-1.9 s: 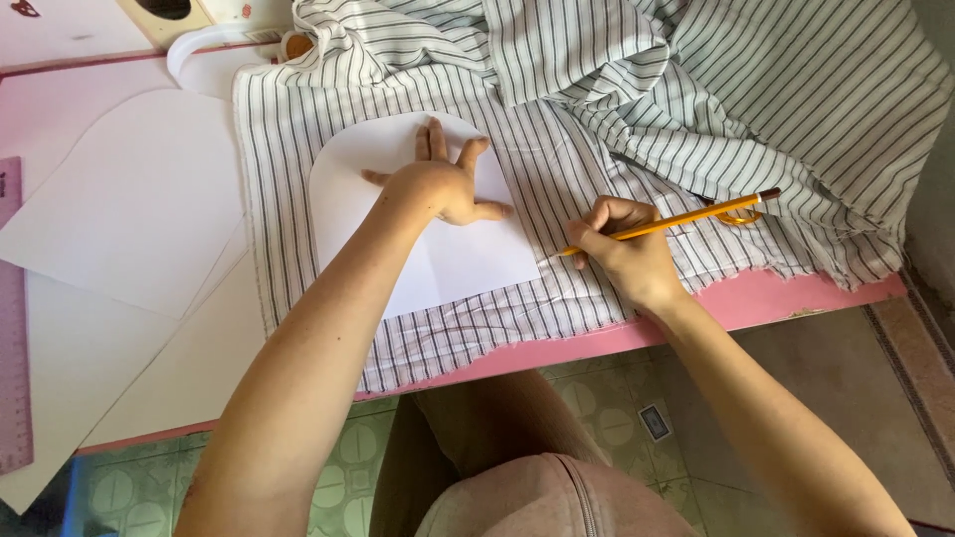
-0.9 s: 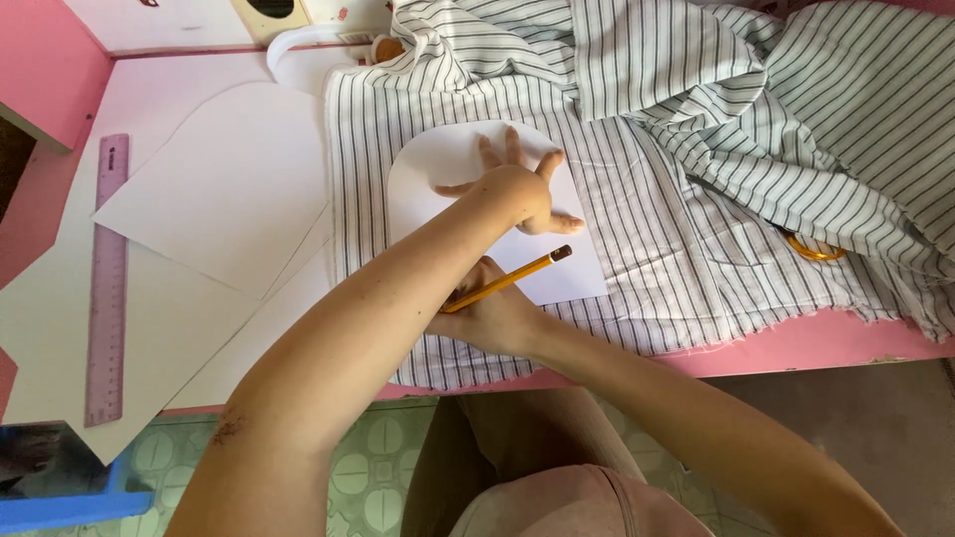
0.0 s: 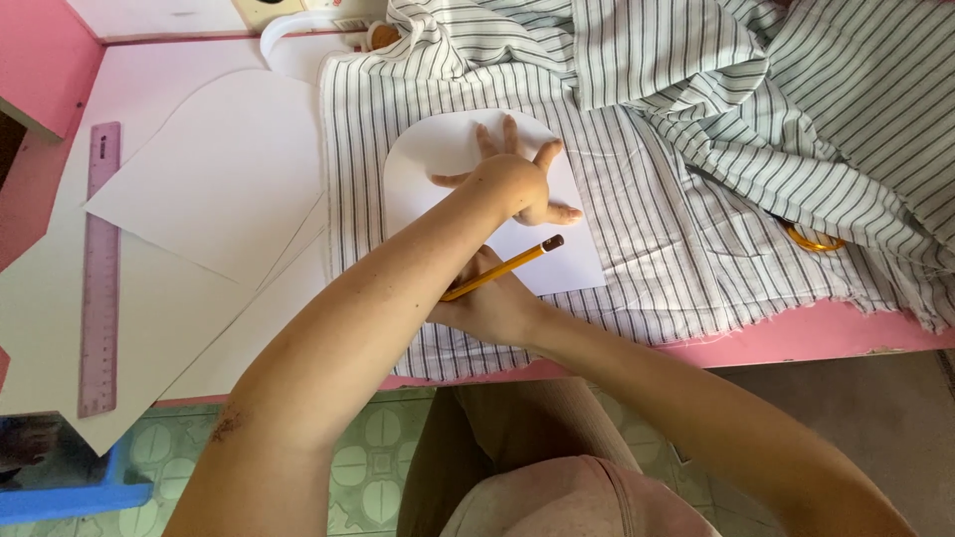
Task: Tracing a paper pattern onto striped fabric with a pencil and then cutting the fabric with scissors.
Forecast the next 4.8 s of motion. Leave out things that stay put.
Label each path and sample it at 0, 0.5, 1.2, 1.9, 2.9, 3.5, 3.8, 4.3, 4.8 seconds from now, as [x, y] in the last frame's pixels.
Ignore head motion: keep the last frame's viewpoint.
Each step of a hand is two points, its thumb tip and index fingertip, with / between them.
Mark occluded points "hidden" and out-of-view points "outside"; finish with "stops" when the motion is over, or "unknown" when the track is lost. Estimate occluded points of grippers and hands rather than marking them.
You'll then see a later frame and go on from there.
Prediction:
orange pencil: [495, 273] [533, 261] [604, 248] [546, 263] [491, 286] [595, 238] [601, 233] [590, 235] [506, 274]
left hand: [584, 227]/[552, 140] [585, 228]/[554, 138] [580, 228]/[557, 140] [580, 229]/[557, 140] [583, 231]/[556, 143] [543, 232]/[575, 141] [476, 235]/[549, 151] [446, 301]/[463, 179] [427, 285]/[458, 182]
right hand: [414, 310]/[428, 295] [445, 299]/[469, 302] [507, 294]/[526, 294] [458, 296]/[481, 298] [411, 306]/[447, 315] [490, 264]/[506, 269] [497, 260]/[512, 268] [486, 253]/[506, 261] [403, 308]/[421, 298]

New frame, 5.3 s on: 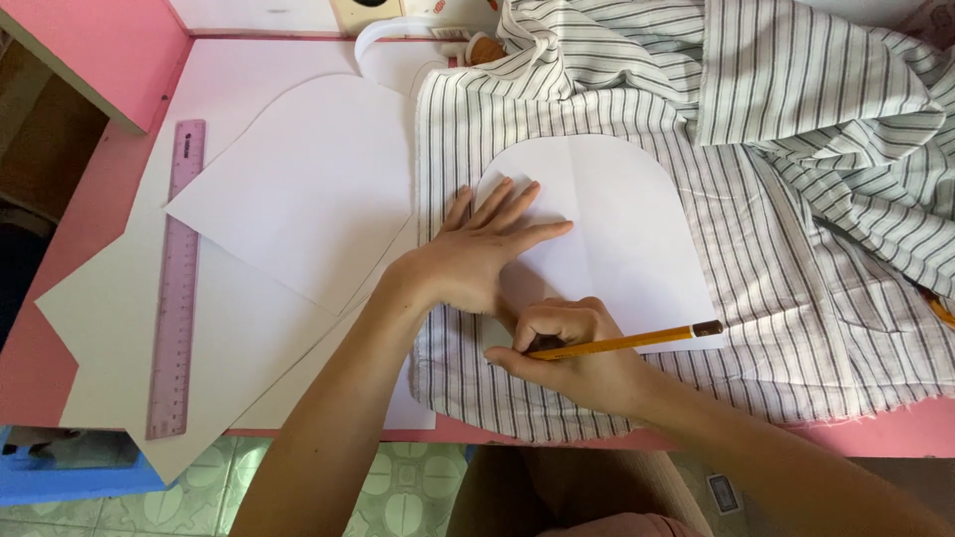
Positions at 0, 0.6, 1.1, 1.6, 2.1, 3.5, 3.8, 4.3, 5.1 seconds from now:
orange pencil: [615, 345] [630, 330] [720, 313] [644, 332] [723, 332] [671, 125] [664, 127] [657, 103] [654, 112]
left hand: [511, 323]/[561, 224] [532, 347]/[565, 226] [550, 364]/[569, 230] [537, 352]/[566, 230] [549, 363]/[571, 228] [544, 307]/[615, 194] [553, 304]/[610, 205] [539, 285]/[606, 208] [534, 275]/[607, 207]
right hand: [494, 356]/[528, 364] [516, 347]/[553, 361] [585, 327]/[620, 343] [528, 347]/[563, 361] [588, 349]/[625, 366] [593, 100]/[601, 126] [585, 102]/[593, 127] [569, 91]/[576, 107] [579, 106]/[583, 122]

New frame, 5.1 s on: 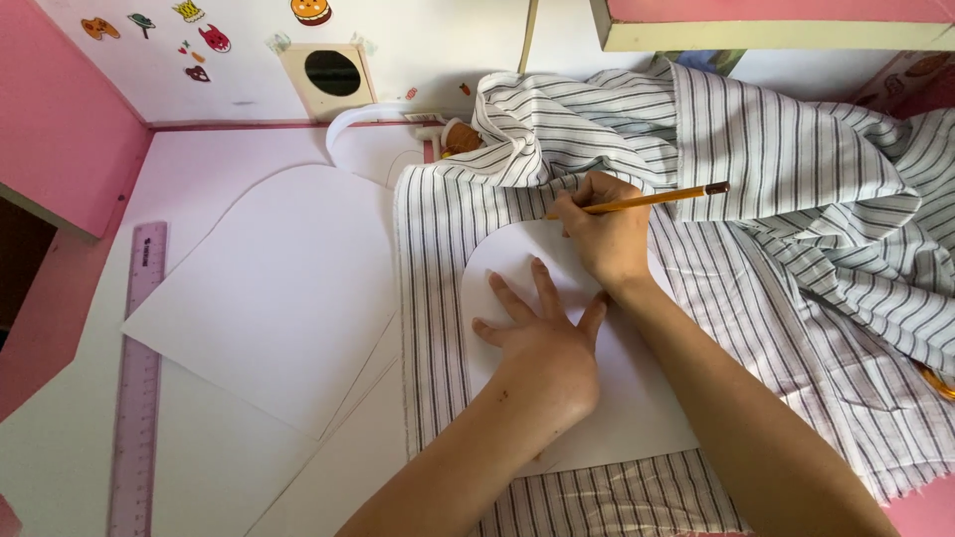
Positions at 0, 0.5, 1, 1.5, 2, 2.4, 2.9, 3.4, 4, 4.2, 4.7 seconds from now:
orange pencil: [639, 201] [638, 203] [613, 210] [603, 214] [589, 227] [593, 219] [586, 226] [603, 211] [594, 221] stops
left hand: [534, 395]/[602, 306] [532, 394]/[599, 309] [537, 392]/[598, 309] [536, 396]/[595, 312] [540, 390]/[593, 309] [536, 391]/[591, 308] [531, 398]/[590, 310] [535, 397]/[592, 314] [482, 300]/[472, 193] [487, 292]/[475, 194] [489, 305]/[473, 222]
right hand: [562, 195]/[567, 211] [570, 199]/[572, 210] [526, 205]/[537, 218] [508, 213]/[523, 223] [500, 218]/[517, 228] [500, 219]/[519, 229] [495, 224]/[511, 230] [499, 210]/[525, 214] [503, 209]/[522, 227] stops

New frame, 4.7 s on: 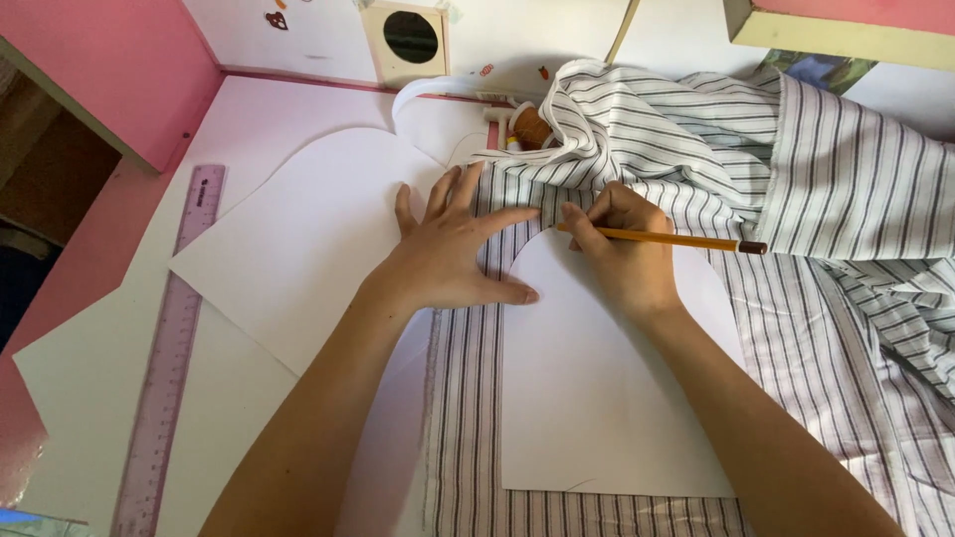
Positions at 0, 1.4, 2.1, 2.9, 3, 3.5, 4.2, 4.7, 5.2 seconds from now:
orange pencil: [661, 239] [648, 246] [648, 248] [641, 255] [640, 256] [637, 258] [631, 269] [664, 261] [632, 274]
left hand: [537, 306]/[533, 215] [536, 326]/[530, 217] [538, 328]/[528, 220] [539, 330]/[527, 220] [540, 328]/[527, 222] [538, 328]/[529, 218] [540, 327]/[528, 216] [542, 334]/[529, 245] [529, 352]/[526, 250]
right hand: [563, 204]/[578, 225] [545, 222]/[563, 240] [546, 222]/[564, 242] [532, 232]/[552, 252] [534, 236]/[555, 252] [524, 244]/[548, 259] [513, 259]/[538, 271] [534, 245]/[568, 253] [521, 248]/[544, 268]

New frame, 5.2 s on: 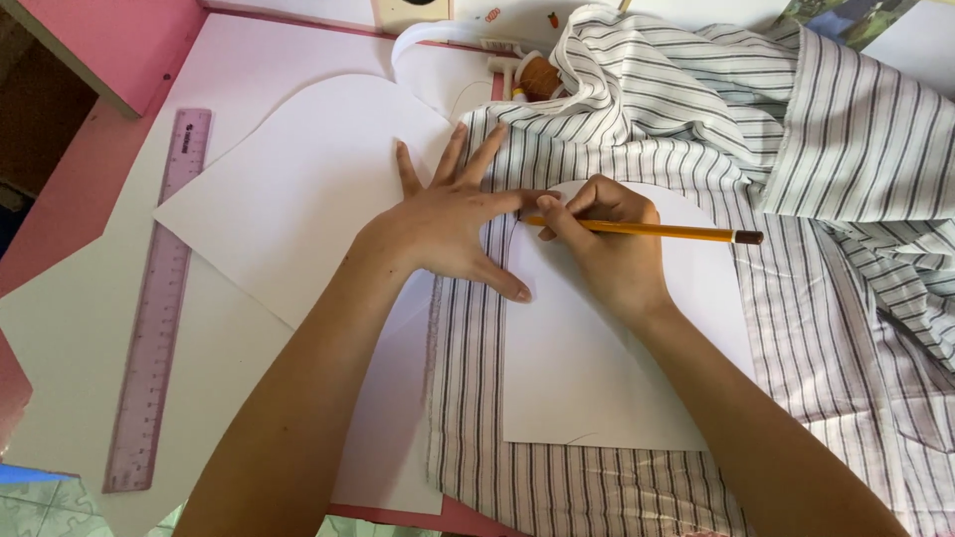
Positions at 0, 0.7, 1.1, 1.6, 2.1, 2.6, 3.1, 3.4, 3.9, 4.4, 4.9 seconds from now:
orange pencil: [643, 228] [654, 224] [644, 228] [638, 227] [640, 227] [638, 230] [637, 231] [638, 232] [636, 231] [638, 234] [637, 254]
left hand: [535, 307]/[532, 206] [527, 310]/[539, 195] [524, 308]/[545, 178] [524, 307]/[539, 199] [524, 309]/[533, 202] [525, 307]/[541, 189] [524, 309]/[551, 188] [526, 311]/[550, 187] [528, 308]/[551, 186] [546, 234]/[535, 197] [539, 237]/[535, 200]
right hand: [529, 202]/[552, 223] [552, 190]/[572, 218] [549, 195]/[569, 221] [543, 197]/[564, 221] [542, 197]/[563, 223] [539, 209]/[556, 235] [534, 217]/[556, 243] [534, 219]/[556, 247] [534, 221]/[552, 249] [531, 231]/[550, 254] [526, 244]/[550, 271]

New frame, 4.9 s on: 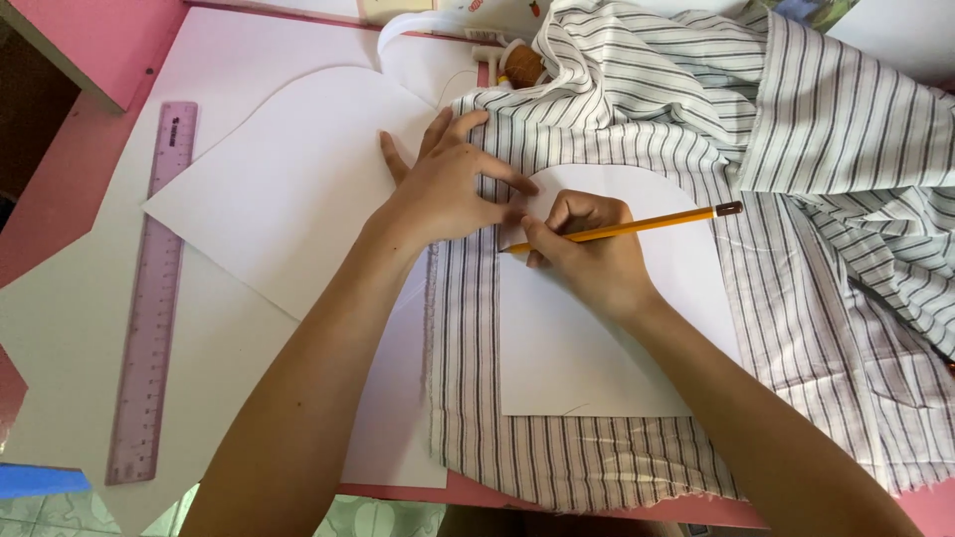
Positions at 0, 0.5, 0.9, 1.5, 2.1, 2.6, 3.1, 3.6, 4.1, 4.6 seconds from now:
orange pencil: [624, 228] [623, 262] [630, 305] [639, 364] [639, 388] [642, 384] [640, 380] [711, 332] [913, 271] [899, 267]
white arch-shaped paper pattern: [616, 291] [616, 291] [616, 291] [616, 291] [616, 291] [616, 291] [616, 291] [616, 291] [637, 313] [683, 387]
left hand: [530, 217]/[524, 182] [529, 221]/[526, 191] [521, 221]/[531, 201] [522, 226]/[531, 201] [520, 227]/[531, 205] [520, 227]/[531, 204] [520, 226]/[531, 202] [528, 226]/[535, 199] [570, 225]/[556, 202] [673, 355]/[624, 256]
right hand: [518, 224]/[541, 249] [515, 254]/[539, 284] [523, 297]/[545, 325] [524, 357]/[554, 384] [522, 388]/[561, 410] [524, 386]/[569, 412] [522, 386]/[565, 409] [599, 319]/[624, 349] [879, 180]/[793, 202] [872, 174]/[789, 201]

